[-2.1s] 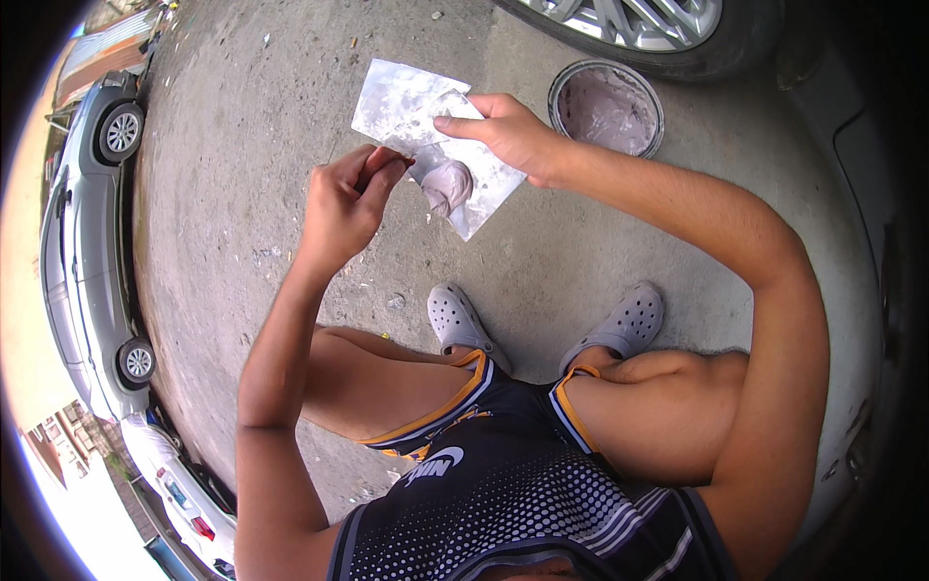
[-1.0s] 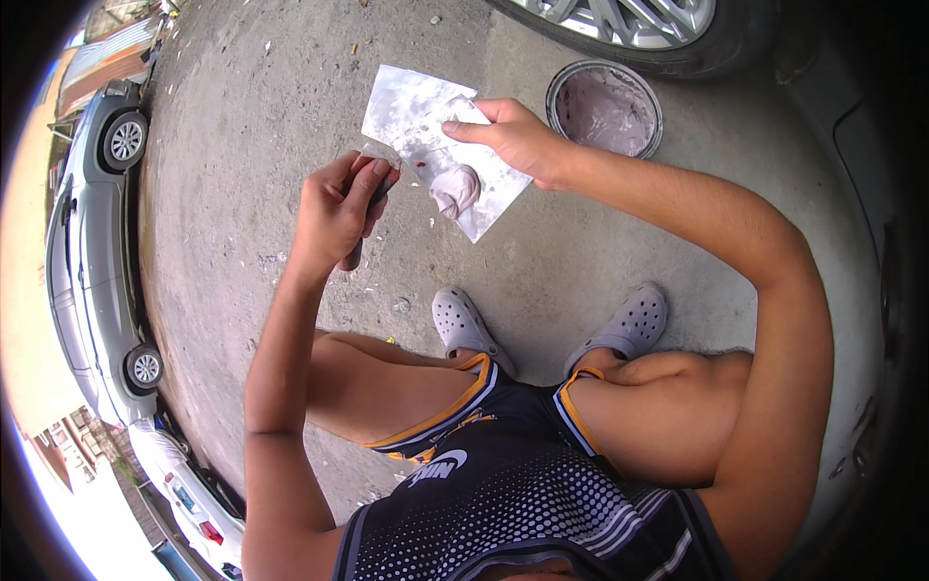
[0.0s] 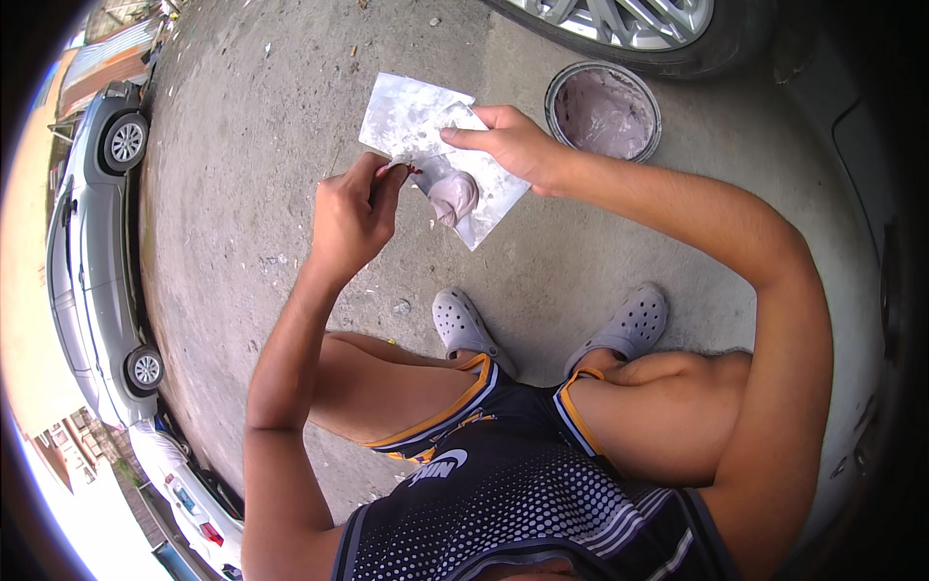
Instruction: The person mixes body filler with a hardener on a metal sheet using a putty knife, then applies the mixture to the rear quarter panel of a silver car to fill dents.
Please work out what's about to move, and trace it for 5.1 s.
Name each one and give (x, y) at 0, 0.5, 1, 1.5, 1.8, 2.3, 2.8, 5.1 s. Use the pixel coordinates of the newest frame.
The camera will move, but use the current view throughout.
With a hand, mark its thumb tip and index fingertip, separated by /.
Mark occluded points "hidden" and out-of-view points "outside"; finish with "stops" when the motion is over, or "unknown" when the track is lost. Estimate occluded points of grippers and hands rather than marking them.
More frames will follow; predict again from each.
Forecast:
red hardener tube: (382, 180) (359, 198) (361, 181) (369, 175) (373, 176) (389, 172) (344, 179) hidden
metal mixing sheet with filler: (467, 189) (470, 182) (467, 183) (466, 182) (465, 183) (466, 184) (472, 145) hidden
flat metal putty spreader: (412, 115) (417, 104) (409, 104) (411, 106) (408, 108) (411, 108) (418, 61) hidden
left hand: (399, 174)/(391, 175) (348, 150)/(372, 160) (366, 151)/(378, 171) (388, 166)/(390, 171) (389, 171)/(385, 172) (394, 170)/(388, 170) (352, 147)/(358, 147) unknown
right hand: (441, 135)/(435, 142) (450, 129)/(443, 136) (444, 130)/(436, 135) (444, 130)/(433, 136) (443, 130)/(434, 139) (445, 129)/(435, 137) (466, 103)/(454, 106) unknown

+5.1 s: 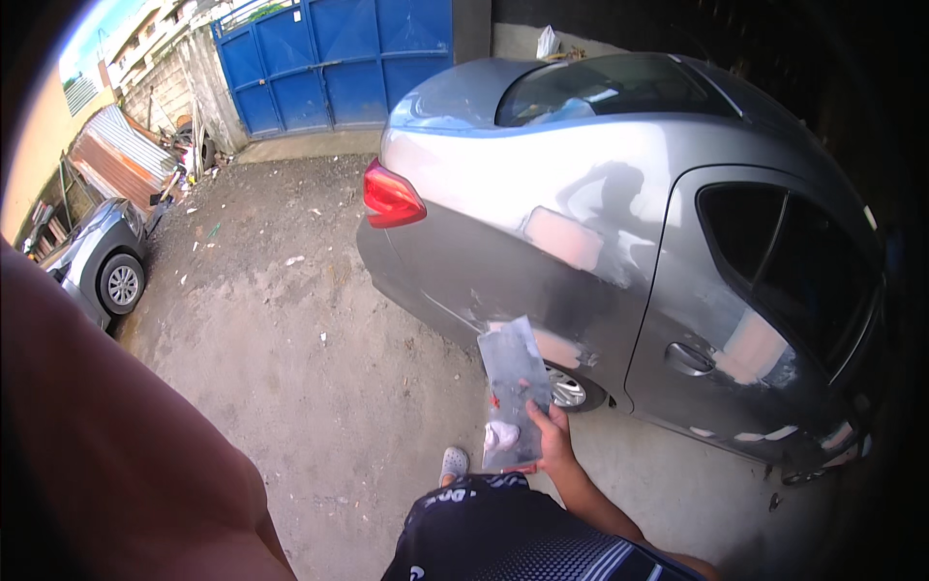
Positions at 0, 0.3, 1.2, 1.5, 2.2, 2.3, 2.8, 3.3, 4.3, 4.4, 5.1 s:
metal mixing sheet with filler: (514, 426) (499, 375) (429, 430) (426, 474) (390, 526) (384, 535) (347, 557) (337, 521) (410, 528) (413, 536) (397, 528)
flat metal putty spreader: (509, 352) (510, 297) (440, 395) (409, 440) (381, 490) (383, 488) (374, 468) (382, 445) (384, 491) (388, 491) (406, 457)
right hand: (531, 407)/(523, 387) (517, 351)/(511, 332) (459, 430)/(463, 423) (448, 482)/(462, 474) (410, 546)/(420, 535) (405, 555)/(416, 540) (370, 573)/(391, 548) (355, 537)/(371, 513) (426, 551)/(431, 535) (428, 560)/(433, 545) (409, 542)/(419, 540)

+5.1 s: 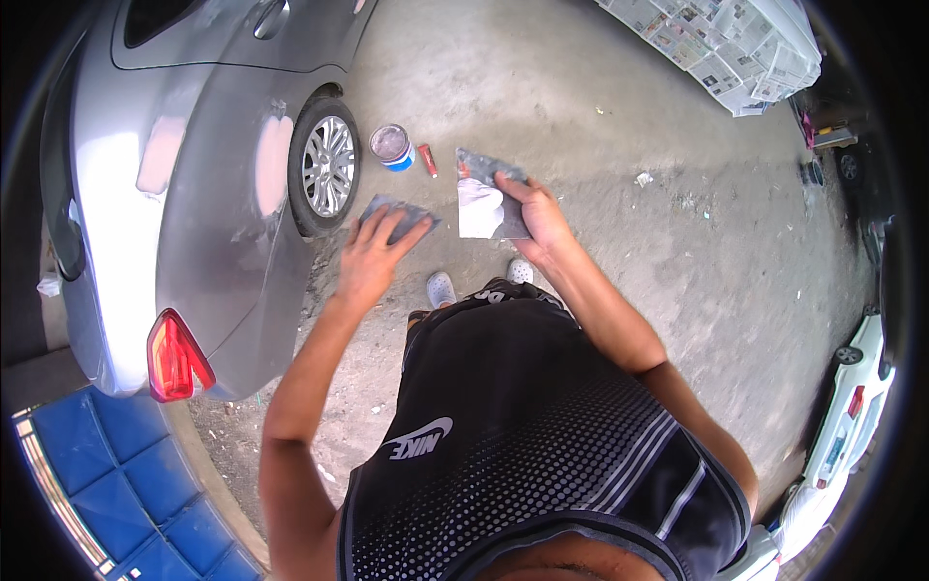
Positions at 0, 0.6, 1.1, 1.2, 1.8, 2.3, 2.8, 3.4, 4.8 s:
metal mixing sheet with filler: (489, 196) (486, 192) (505, 155) (538, 113) (489, 173) (486, 177) stops
flat metal putty spreader: (398, 221) (419, 201) (451, 225) (451, 230) (420, 178) (442, 188) (452, 201) (432, 205) (419, 178)
left hand: (387, 256)/(425, 218) (404, 233)/(458, 213) (438, 249)/(488, 236) (425, 261)/(478, 242) (396, 225)/(454, 186) (418, 222)/(474, 194) (434, 238)/(475, 197) (411, 237)/(460, 214) (409, 220)/(458, 192)
right hand: (497, 172)/(494, 168) (488, 165)/(487, 154) (525, 128)/(524, 120) (554, 99)/(549, 92) (507, 144)/(504, 138) (494, 152)/(491, 147) (507, 155)/(495, 155) (493, 159)/(489, 153) (498, 156)/(494, 148)

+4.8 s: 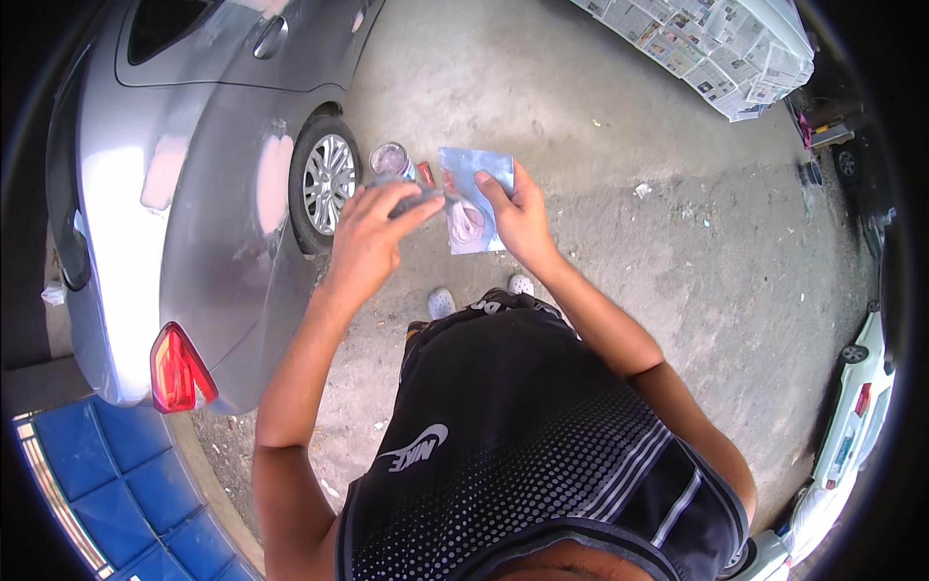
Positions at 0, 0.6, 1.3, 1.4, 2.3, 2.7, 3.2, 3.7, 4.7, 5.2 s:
metal mixing sheet with filler: (475, 200) (487, 190) (482, 191) (480, 186) (474, 210) (489, 194) (480, 190) (507, 170) (484, 196) (483, 203)
flat metal putty spreader: (406, 198) (453, 228) (418, 194) (431, 194) (409, 212) (446, 240) (438, 194) (462, 223) (443, 210) (436, 223)
left hand: (398, 239)/(444, 210) (440, 260)/(478, 224) (401, 233)/(449, 199) (418, 234)/(467, 202) (407, 222)/(404, 192) (456, 244)/(451, 206) (416, 217)/(465, 193) (444, 264)/(493, 234) (431, 244)/(478, 220) (423, 262)/(453, 220)
right hand: (483, 173)/(479, 165) (496, 166)/(489, 164) (487, 164)/(487, 155) (484, 163)/(483, 155) (481, 173)/(466, 173) (501, 168)/(489, 169) (492, 161)/(484, 164) (526, 143)/(514, 145) (485, 174)/(485, 172) (489, 176)/(474, 178)

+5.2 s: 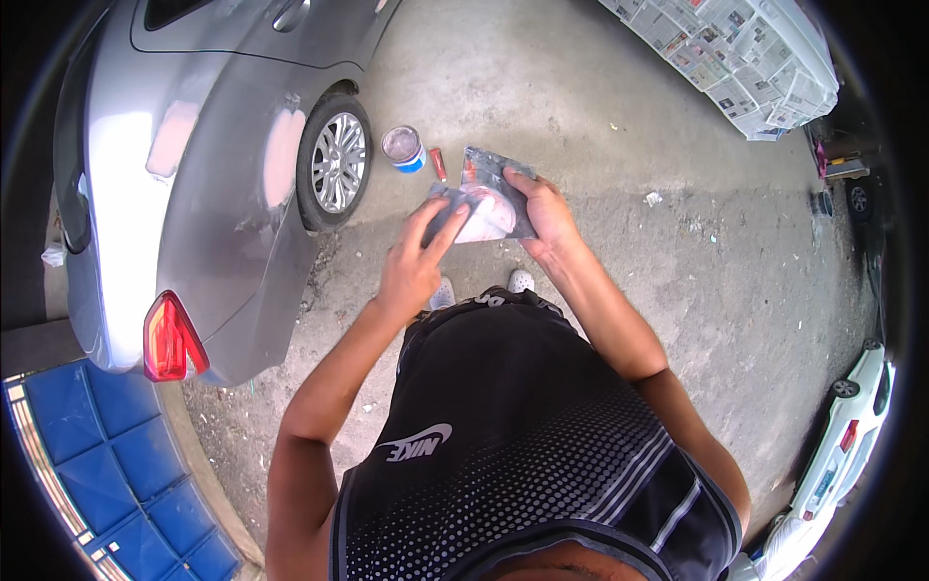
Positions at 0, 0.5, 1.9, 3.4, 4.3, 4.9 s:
metal mixing sheet with filler: (495, 196) (498, 183) (504, 180) (516, 192) (528, 190) (521, 178)
flat metal putty spreader: (446, 212) (439, 193) (451, 202) (447, 194) (441, 197) (480, 206)
left hand: (428, 250)/(464, 211) (426, 229)/(475, 197) (437, 240)/(485, 215) (431, 229)/(490, 208) (425, 237)/(477, 201) (461, 239)/(514, 217)
right hand: (504, 170)/(489, 170) (504, 161)/(501, 159) (509, 157)/(507, 154) (523, 166)/(522, 159) (538, 166)/(535, 163) (528, 161)/(527, 157)

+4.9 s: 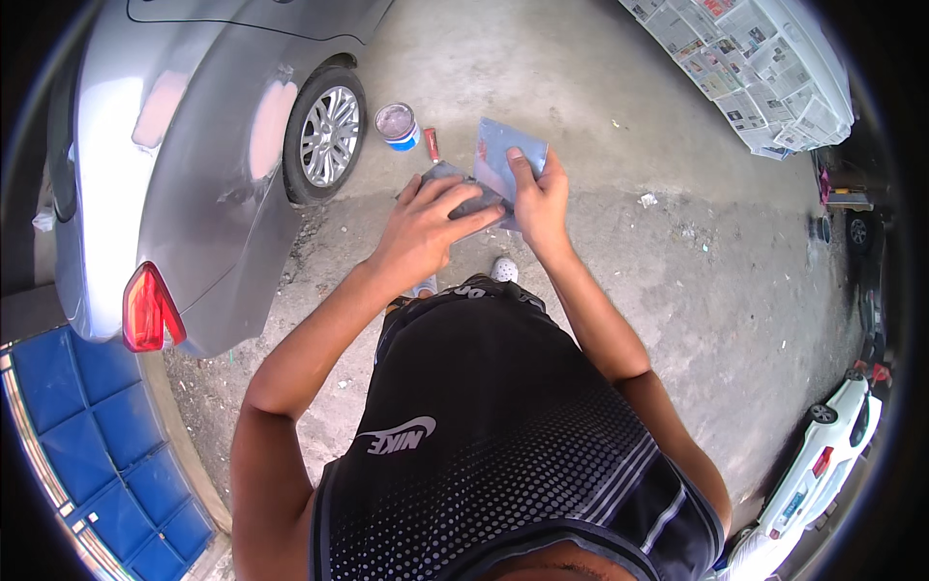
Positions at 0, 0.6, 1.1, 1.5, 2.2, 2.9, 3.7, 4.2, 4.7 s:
metal mixing sheet with filler: (507, 170) (506, 179) (486, 187) (539, 142) (499, 180) (519, 162) (515, 157) (509, 179) (535, 162)
flat metal putty spreader: (460, 196) (409, 188) (439, 177) (493, 185) (443, 170) (487, 177) (474, 187) (442, 185) (445, 183)
left hand: (437, 229)/(494, 210) (395, 223)/(435, 187) (420, 217)/(471, 194) (461, 230)/(525, 202) (425, 215)/(481, 194) (459, 219)/(513, 186) (451, 223)/(511, 204) (429, 220)/(468, 192) (438, 203)/(460, 165)
right hand: (516, 153)/(516, 148) (520, 154)/(515, 150) (502, 154)/(494, 157) (559, 121)/(544, 121) (508, 157)/(505, 148) (528, 139)/(514, 138) (522, 142)/(521, 141) (528, 150)/(515, 151) (559, 135)/(546, 134)

